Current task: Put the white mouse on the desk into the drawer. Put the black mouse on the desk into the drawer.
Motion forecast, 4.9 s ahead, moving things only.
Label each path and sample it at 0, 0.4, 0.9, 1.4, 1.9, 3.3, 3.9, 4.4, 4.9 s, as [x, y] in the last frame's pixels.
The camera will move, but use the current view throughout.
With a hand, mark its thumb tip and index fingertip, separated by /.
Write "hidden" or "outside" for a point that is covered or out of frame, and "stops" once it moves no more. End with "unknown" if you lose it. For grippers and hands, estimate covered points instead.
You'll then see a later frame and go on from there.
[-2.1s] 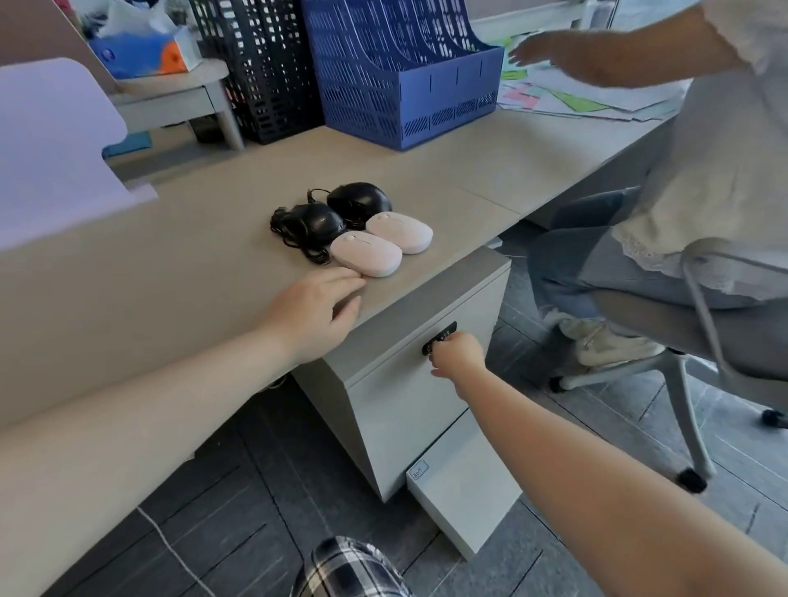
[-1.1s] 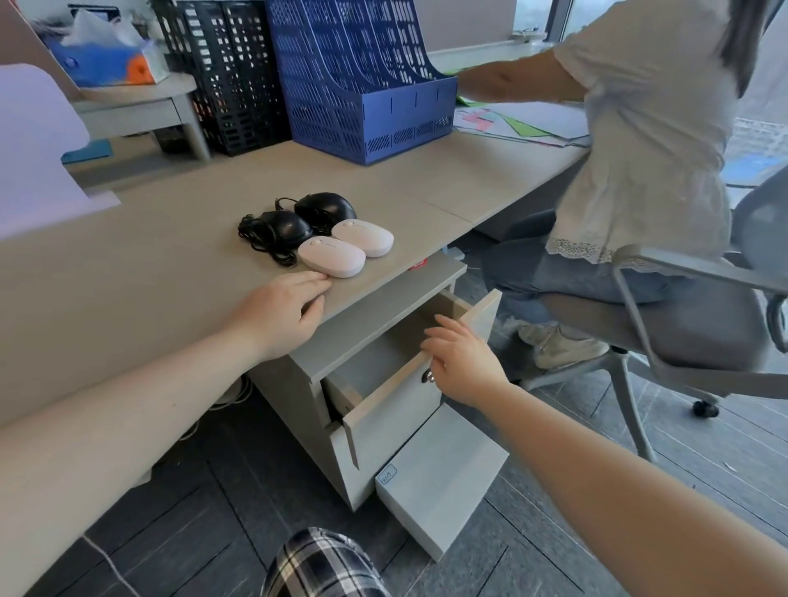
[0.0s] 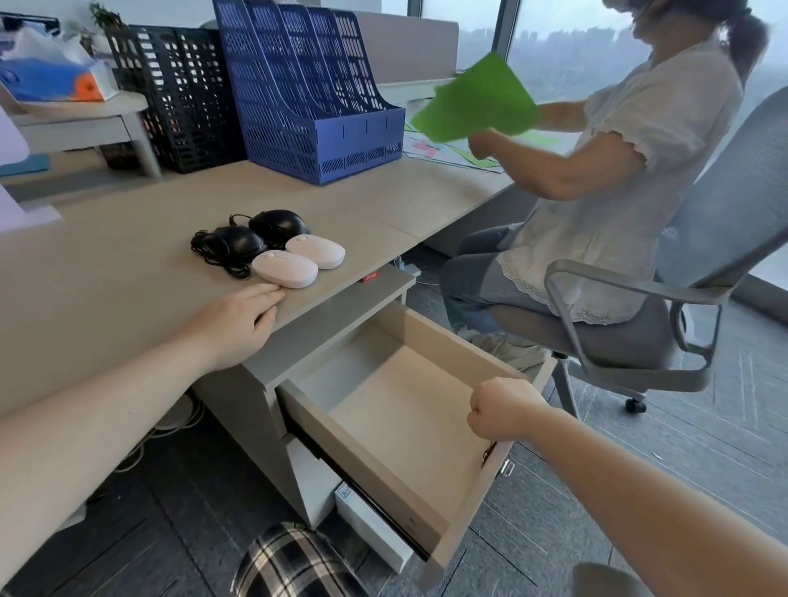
pinkish white wireless mouse: [284, 268] [284, 268] [289, 263] [295, 263] [391, 328] [376, 394] stops
white wireless mouse: [315, 251] [315, 251] [310, 244] [324, 249] [423, 311] [400, 375] stops
black wired mouse: [232, 246] [232, 246] [232, 246] [232, 246] [232, 246] [232, 246] [246, 239] [248, 246] [263, 249]
black wired mouse: [278, 227] [278, 227] [278, 227] [278, 227] [278, 227] [278, 227] [279, 224] [276, 227] [304, 229]
left hand: [271, 307]/[284, 291] [276, 299]/[278, 297] [321, 271]/[269, 260] [319, 272]/[272, 251] [413, 342]/[366, 319] [381, 344]/[366, 336] [280, 238]/[234, 222] [274, 251]/[239, 232] [290, 245]/[253, 234]
right hand: [480, 411]/[497, 419] [431, 357]/[436, 373] [314, 250]/[321, 222] [321, 264]/[333, 232] [418, 322]/[429, 296] [395, 321]/[403, 332] [295, 224]/[306, 212] [267, 229]/[283, 204] [298, 232]/[315, 213]

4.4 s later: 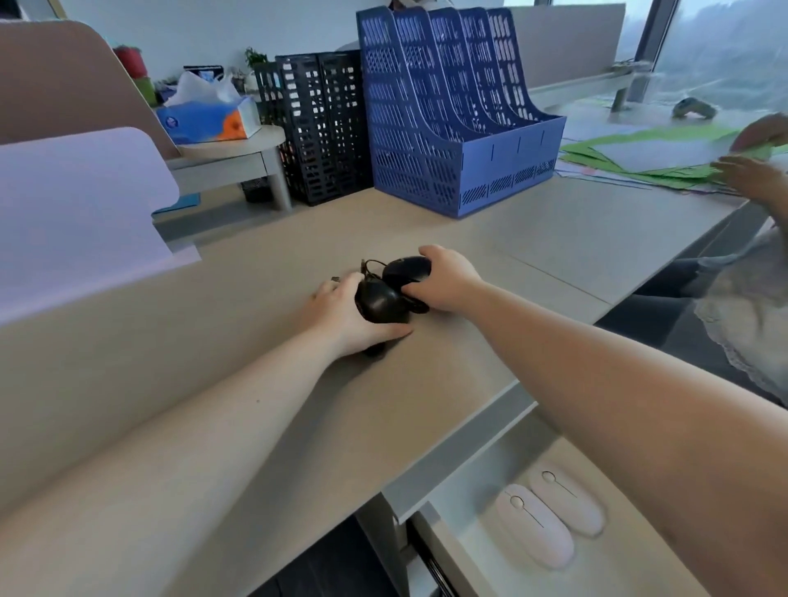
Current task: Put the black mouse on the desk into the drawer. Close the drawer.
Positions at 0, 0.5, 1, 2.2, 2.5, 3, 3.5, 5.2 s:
cabinet drawer with lock: [566, 535] [566, 535] [566, 535] [566, 535] [566, 535] [566, 535] [566, 535] [509, 476]
black wired mouse: [379, 303] [397, 310] [416, 336] [615, 565] outside outside outside hidden
black wired mouse: [409, 275] [444, 281] [462, 284] [656, 516] [641, 543] [627, 550] [623, 549] hidden
left hand: [417, 322]/[371, 287] [441, 320]/[389, 293] [466, 365]/[416, 311] outside/[611, 536] outside/[616, 570] outside/[616, 586] outside/[613, 579] [417, 349]/[388, 321]
right hand: [404, 284]/[422, 250] [444, 293]/[464, 264] [464, 298]/[483, 269] [689, 570]/[686, 528] outside/[667, 534] outside/[643, 533] [642, 588]/[646, 539] [574, 414]/[576, 400]

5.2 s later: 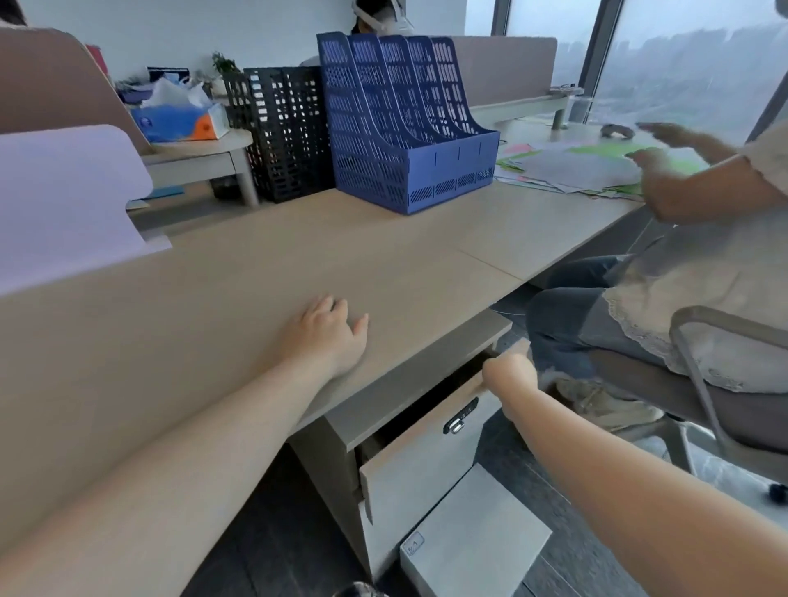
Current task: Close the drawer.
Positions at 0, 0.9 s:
cabinet drawer with lock: [446, 428] [430, 406]
right hand: [490, 365]/[495, 357] [471, 374]/[466, 372]

